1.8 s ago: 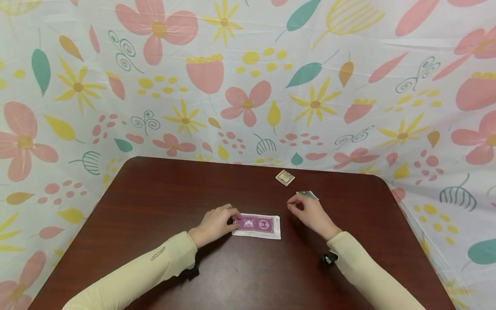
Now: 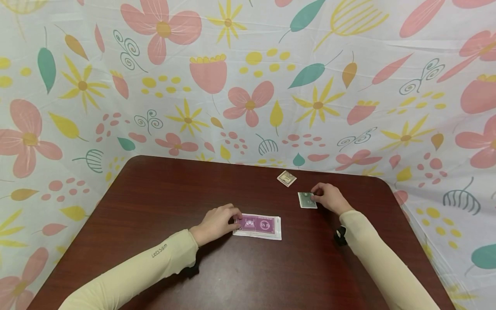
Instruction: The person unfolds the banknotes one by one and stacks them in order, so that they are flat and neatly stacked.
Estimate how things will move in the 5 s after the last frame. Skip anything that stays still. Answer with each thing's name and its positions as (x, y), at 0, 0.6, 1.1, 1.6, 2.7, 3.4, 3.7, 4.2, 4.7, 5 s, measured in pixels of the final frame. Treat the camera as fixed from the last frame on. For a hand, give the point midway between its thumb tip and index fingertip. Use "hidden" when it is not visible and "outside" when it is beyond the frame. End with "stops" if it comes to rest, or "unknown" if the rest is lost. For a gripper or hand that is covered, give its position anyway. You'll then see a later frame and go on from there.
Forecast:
green banknote: (307, 200) (305, 202) (300, 208) (284, 215) (267, 226) (261, 218) (254, 210) (253, 208) stops
left hand: (249, 223) (250, 224) (250, 224) (253, 223) (265, 221) (259, 219) (253, 213) stops
right hand: (319, 195) (321, 197) (314, 198) (295, 203) (273, 214) (272, 204) (273, 203) (271, 206) stops

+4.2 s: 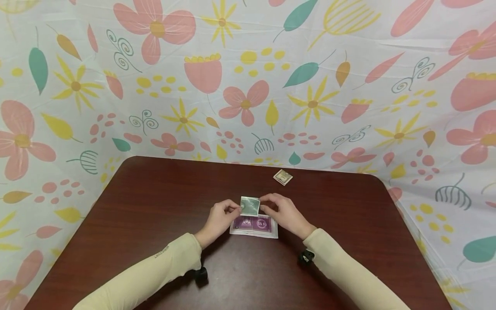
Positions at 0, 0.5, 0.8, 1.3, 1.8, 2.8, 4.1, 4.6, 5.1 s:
green banknote: (250, 207) (250, 205) (250, 204) (251, 206) (251, 209) (254, 209) (253, 221) stops
left hand: (249, 210) (249, 209) (249, 209) (251, 209) (249, 206) (243, 204) (246, 220) stops
right hand: (267, 204) (267, 204) (266, 204) (268, 205) (269, 209) (281, 208) (276, 221) (276, 223) (283, 206)

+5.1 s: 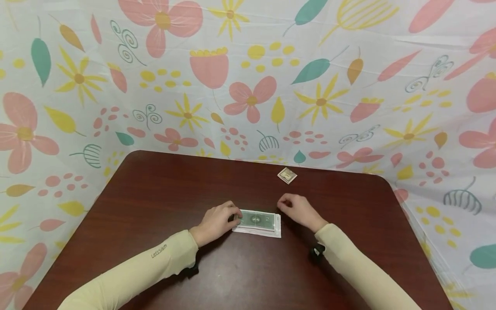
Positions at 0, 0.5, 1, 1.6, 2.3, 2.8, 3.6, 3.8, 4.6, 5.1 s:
beige banknote: (288, 176) (288, 176) (287, 175) (286, 178) (280, 184) (274, 193) (269, 204) (266, 209) (260, 223) (260, 219)
left hand: (250, 220) (250, 220) (250, 221) (250, 221) (250, 221) (250, 222) (250, 216) (253, 212) (260, 218) (259, 220)
right hand: (287, 205) (302, 180) (301, 176) (300, 179) (295, 180) (289, 186) (283, 196) (279, 201) (268, 213) (267, 204)

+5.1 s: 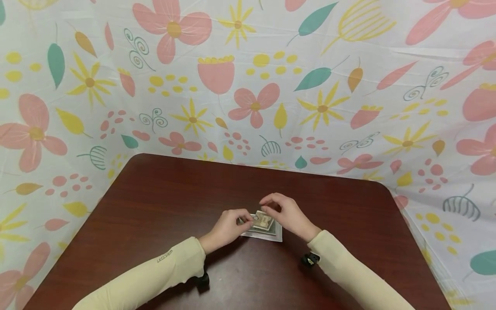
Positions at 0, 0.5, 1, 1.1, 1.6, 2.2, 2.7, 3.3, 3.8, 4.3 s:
beige banknote: (263, 221) (257, 213) (257, 212) (257, 212) (259, 214) (261, 221) (262, 221) (260, 218) (258, 221) (258, 223)
left hand: (261, 223) (258, 219) (257, 219) (257, 219) (258, 219) (260, 211) (259, 213) (252, 209) (251, 216) (252, 219)
right hand: (269, 207) (273, 207) (273, 211) (273, 212) (274, 213) (278, 219) (282, 219) (286, 218) (281, 222) (282, 224)

